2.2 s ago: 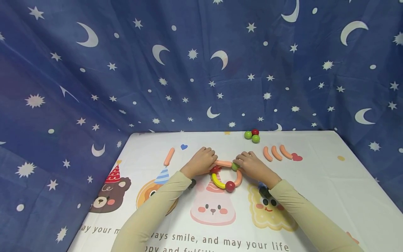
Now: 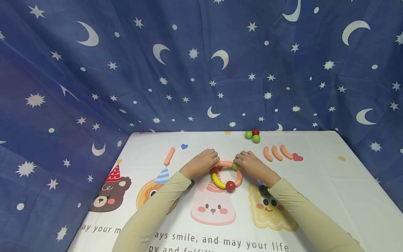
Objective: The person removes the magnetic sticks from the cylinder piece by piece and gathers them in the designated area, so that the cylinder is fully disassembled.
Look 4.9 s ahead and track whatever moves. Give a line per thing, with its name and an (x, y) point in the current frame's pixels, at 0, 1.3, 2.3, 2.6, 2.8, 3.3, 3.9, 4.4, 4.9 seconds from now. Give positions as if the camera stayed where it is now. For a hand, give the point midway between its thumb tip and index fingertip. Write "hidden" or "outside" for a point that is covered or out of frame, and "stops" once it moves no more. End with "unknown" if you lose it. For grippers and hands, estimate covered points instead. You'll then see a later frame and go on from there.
straight pink magnetic stick: (224, 163) (225, 165) (225, 167) (222, 162) (216, 158) (195, 148) (169, 148) (161, 149) (160, 153)
left hand: (214, 164) (219, 167) (217, 168) (213, 164) (208, 162) (187, 153) (163, 154) (156, 154) (156, 156)

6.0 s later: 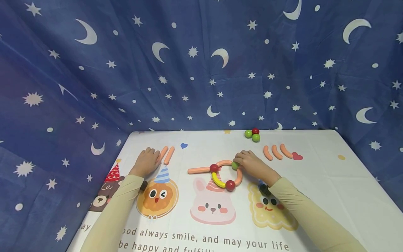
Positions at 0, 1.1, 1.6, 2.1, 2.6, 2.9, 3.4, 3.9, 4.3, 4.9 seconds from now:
straight pink magnetic stick: (199, 170) (199, 170) (201, 170) (201, 170) (200, 169) (200, 170) (201, 173) (201, 172) (194, 167) (170, 155)
left hand: (159, 158) (190, 163) (196, 170) (194, 170) (193, 170) (194, 171) (194, 171) (194, 171) (186, 167) (165, 156)
right hand: (236, 165) (233, 164) (217, 167) stops

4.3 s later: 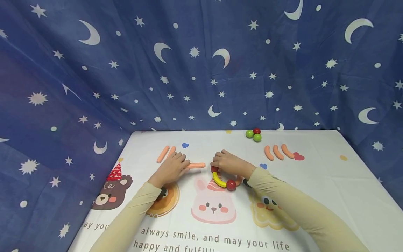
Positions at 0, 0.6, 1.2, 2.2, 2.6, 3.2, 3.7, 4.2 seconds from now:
straight pink magnetic stick: (195, 166) (172, 155) (155, 151) (156, 152) stops
left hand: (187, 166) (166, 156) (150, 155) (151, 157) (153, 157) (160, 154) (189, 161) (219, 178)
right hand: (215, 168) (215, 168) (216, 168) (216, 169) (217, 168) (225, 163) (234, 170) (237, 178)

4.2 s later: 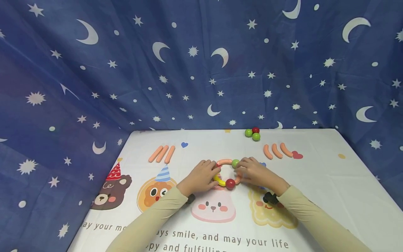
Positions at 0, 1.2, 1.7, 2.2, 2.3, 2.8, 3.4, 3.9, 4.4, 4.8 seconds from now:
curved pink magnetic stick: (239, 179) (234, 182) (234, 183) (237, 184) (237, 184) (246, 179) (270, 169) (280, 168) stops
left hand: (218, 177) (224, 183) (224, 183) (224, 183) (224, 183) (224, 183) (224, 183) (224, 183) (223, 182) (215, 175)
right hand: (236, 177) (233, 181) (233, 182) (237, 183) (239, 182) (251, 181) (274, 172) (284, 172) (279, 170) (258, 171)

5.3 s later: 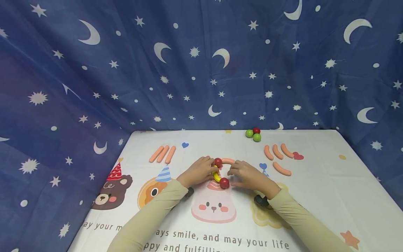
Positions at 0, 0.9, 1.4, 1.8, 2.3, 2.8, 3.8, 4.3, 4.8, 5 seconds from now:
curved pink magnetic stick: (229, 161) (213, 162) stops
red magnetic ball: (224, 183) (228, 180) (228, 180) (228, 181) (228, 180) (228, 180) (229, 180) (230, 179) (235, 174) (236, 173)
green magnetic ball: (234, 165) (223, 160) stops
right hand: (229, 180) (227, 180) (227, 181) (227, 181) (227, 180) (227, 181) (228, 181) (227, 180) (233, 176) (234, 173)

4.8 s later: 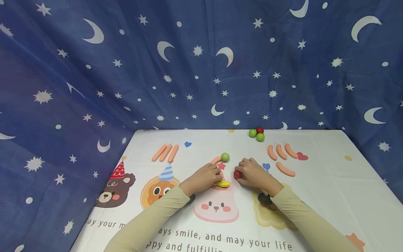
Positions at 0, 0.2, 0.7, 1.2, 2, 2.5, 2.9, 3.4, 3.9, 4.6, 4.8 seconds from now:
curved yellow magnetic stick: (222, 184) (222, 184) (222, 183) (222, 184) (219, 182) (227, 184) (230, 183) (231, 186) (243, 178) (283, 167) (290, 166)
red magnetic ball: (238, 174) (239, 173) (243, 166) (238, 146) (237, 134) stops
red magnetic ball: hidden hidden hidden hidden (211, 172) (215, 179) (218, 181) stops
green magnetic ball: (225, 157) (225, 157) (225, 157) (225, 157) (225, 157) (216, 159) stops
left hand: (218, 181) (218, 181) (218, 181) (218, 182) (211, 172) (215, 181) (218, 181) stops
right hand: (235, 176) (237, 173) (243, 165) (241, 151) (226, 179) (230, 184) (234, 181) (235, 187) (248, 180) (286, 171) (295, 171)

